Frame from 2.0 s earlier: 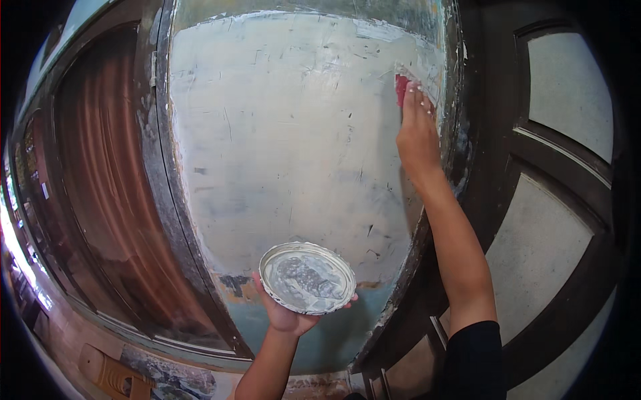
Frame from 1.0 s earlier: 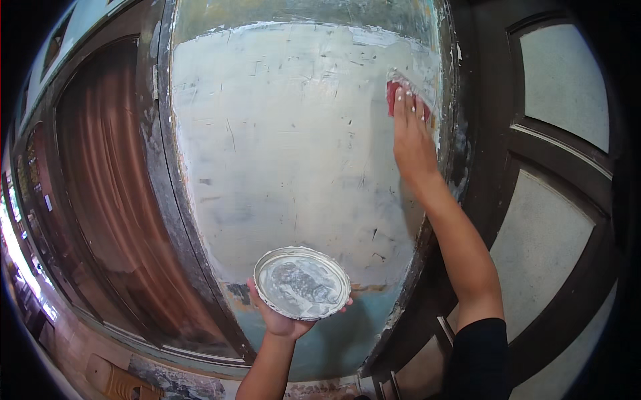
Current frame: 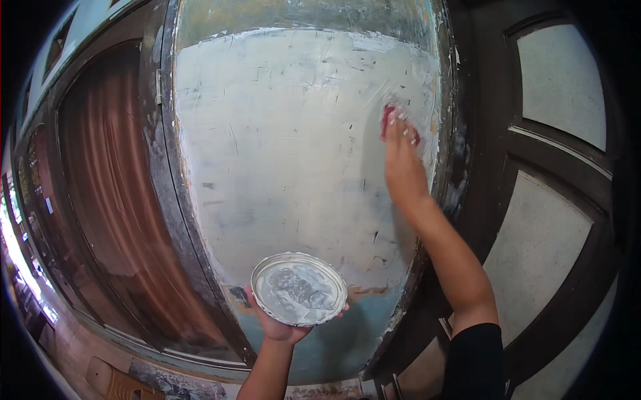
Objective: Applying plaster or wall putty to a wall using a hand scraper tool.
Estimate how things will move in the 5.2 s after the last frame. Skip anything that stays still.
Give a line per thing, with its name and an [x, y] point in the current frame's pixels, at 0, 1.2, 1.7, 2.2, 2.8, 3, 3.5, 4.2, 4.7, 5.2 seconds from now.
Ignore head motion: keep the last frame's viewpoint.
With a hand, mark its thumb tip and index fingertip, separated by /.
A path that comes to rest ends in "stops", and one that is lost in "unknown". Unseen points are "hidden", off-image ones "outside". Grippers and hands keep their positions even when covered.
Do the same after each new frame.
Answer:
red plastic putty scraper: [399, 122] [404, 93] [371, 143] [354, 183] [361, 207] [363, 240] [373, 306] [364, 308] [352, 320] [353, 314]
round lid smeared with putty: [298, 289] [295, 290] [295, 291] [299, 294] [286, 311] [281, 321] [305, 353] [311, 344] [318, 331] [315, 329]
left hand: [240, 286]/[303, 260] [235, 287]/[300, 260] [235, 289]/[300, 260] [241, 294]/[301, 264] [231, 311]/[287, 282] [228, 323]/[280, 292] [253, 338]/[304, 319] [256, 340]/[294, 314] [263, 344]/[294, 309] [276, 345]/[294, 309]
right hand: [389, 147]/[393, 115] [399, 124]/[398, 91] [376, 171]/[366, 140] [364, 205]/[350, 180] [364, 232]/[353, 208] [369, 269]/[365, 244] [392, 302]/[382, 292] [364, 300]/[352, 292] [347, 314]/[334, 314] [331, 306]/[322, 306]

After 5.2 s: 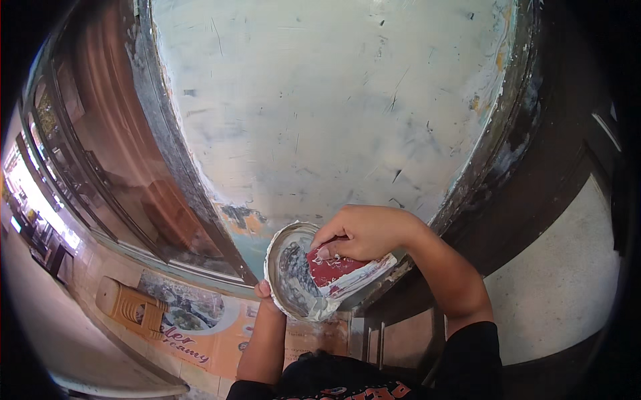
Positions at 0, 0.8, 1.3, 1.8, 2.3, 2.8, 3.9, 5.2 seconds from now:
red plastic putty scraper: [346, 271] [333, 271] [313, 246] [289, 211] [384, 88] outside outside outside
round lid smeared with putty: [303, 272] [295, 267] [294, 264] [250, 252] [243, 242] [253, 242] [266, 249] [288, 257]
left hand: [255, 285]/[286, 243] [269, 297]/[281, 250] [266, 302]/[286, 247] [209, 273]/[243, 224] [198, 255]/[234, 216] [206, 254]/[242, 214] [219, 262]/[251, 219] [242, 273]/[272, 231]
right hand: [322, 256]/[311, 252] [308, 242]/[299, 242] [305, 212]/[292, 214] [302, 174]/[286, 174] [415, 79]/[399, 64] outside [427, 17]/outside [435, 18]/outside

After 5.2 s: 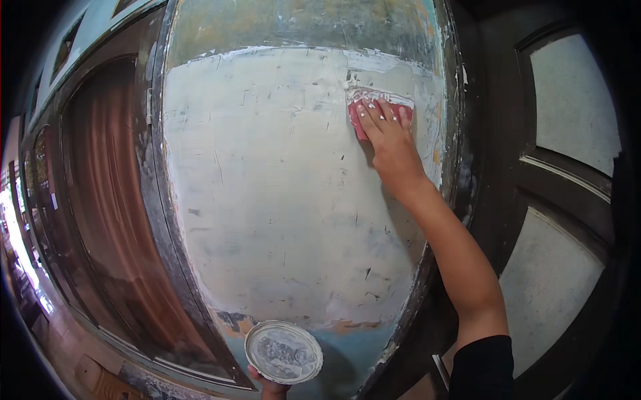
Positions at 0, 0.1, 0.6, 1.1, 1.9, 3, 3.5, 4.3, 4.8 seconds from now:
red plastic putty scraper: [379, 112] [381, 118] [381, 111] [372, 117] [380, 95] [356, 117] [333, 160] [392, 100] [361, 200]
round lid smeared with putty: [283, 352] [284, 352] [269, 346] [259, 341] [253, 338] [257, 339] [244, 343] [253, 342] [276, 349]
left hand: [243, 366]/[266, 332] [245, 365]/[267, 332] [229, 356]/[254, 325] [218, 349]/[246, 318] [213, 345]/[242, 315] [212, 347]/[244, 316] [202, 352]/[231, 320] [209, 350]/[238, 317] [233, 360]/[258, 326]
right hand: [383, 137]/[362, 105] [388, 146]/[367, 111] [379, 136]/[365, 106] [370, 143]/[358, 113] [384, 123]/[369, 88] [366, 147]/[343, 111] [353, 181]/[328, 150] [398, 140]/[383, 104] [371, 224]/[353, 200]

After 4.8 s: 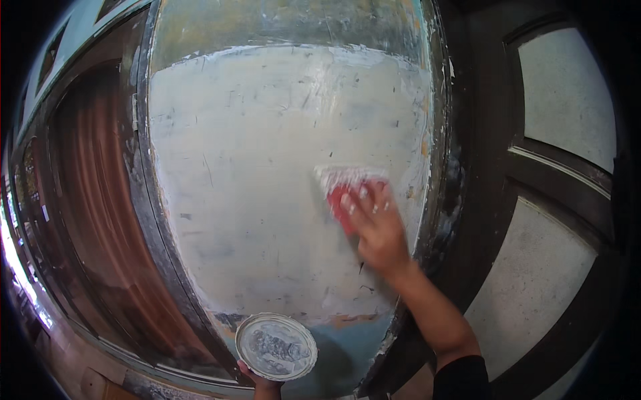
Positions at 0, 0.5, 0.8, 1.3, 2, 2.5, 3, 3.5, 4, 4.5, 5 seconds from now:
red plastic putty scraper: [353, 195] [351, 254] [367, 242] [369, 122] [352, 180] [341, 236] [328, 295] [386, 222] [340, 319] [219, 218] [226, 275]
round lid smeared with putty: [275, 347] [288, 352] [294, 351] [299, 348] [302, 342] [285, 349] [250, 360] [243, 363] [247, 361] [229, 363] [210, 365]
left hand: [235, 361]/[256, 325] [247, 368]/[265, 332] [253, 368]/[271, 332] [259, 364]/[276, 330] [264, 353]/[285, 323] [244, 359]/[268, 328] [206, 365]/[235, 336] [198, 366]/[229, 339] [204, 362]/[236, 341] unknown
right hand: [363, 219]/[345, 195] [360, 272]/[348, 256] [381, 235]/[376, 229] [371, 147]/[367, 120] [346, 212]/[339, 179] [337, 262]/[329, 239] [326, 315]/[317, 298] [377, 252]/[376, 225] [344, 336]/[337, 321] [236, 245]/[215, 227] [235, 300]/[218, 283]

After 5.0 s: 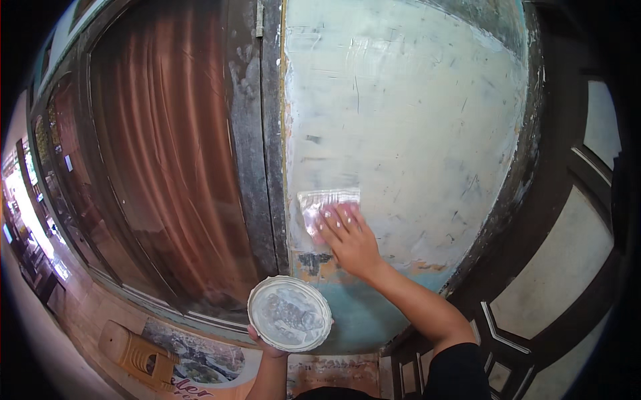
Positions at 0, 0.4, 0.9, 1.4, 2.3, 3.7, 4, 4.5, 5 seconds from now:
red plastic putty scraper: [330, 212] [328, 165] [344, 62] [333, 178] [383, 296] [421, 304] [432, 302] [423, 259] [384, 94]
round lid smeared with putty: [289, 314] [289, 312] [284, 312] [288, 315] hidden [407, 324] [405, 314] [374, 296] [330, 275]
right hand: [334, 239]/[321, 220] [336, 156]/[340, 152] [367, 78]/[359, 62] [342, 205]/[324, 182] [396, 295]/[390, 283] [420, 295]/[406, 287] [427, 293]/[412, 290] [434, 244]/[427, 240] [393, 127]/[382, 101]

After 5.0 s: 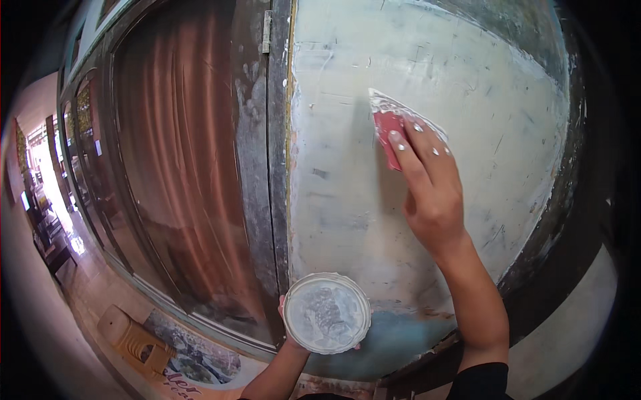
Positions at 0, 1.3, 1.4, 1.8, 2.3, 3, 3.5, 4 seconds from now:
red plastic putty scraper: [403, 128] [361, 140] [353, 160] [353, 165] [354, 173] [367, 125] [368, 130] [371, 123]
round lid smeared with putty: [327, 313] [289, 314] [291, 308] [295, 311] [292, 312] [286, 313] [299, 310] [306, 316]
left hand: [276, 295]/[337, 283] [242, 289]/[308, 285] [243, 287]/[310, 281] [246, 287]/[316, 281] unknown
right hand: [411, 168]/[399, 137] [350, 180]/[338, 151] [346, 192]/[334, 165] [346, 197]/[333, 171] [356, 206]/[337, 181] [383, 118]/[388, 113] [384, 126]/[383, 119] [390, 118]/[393, 108]

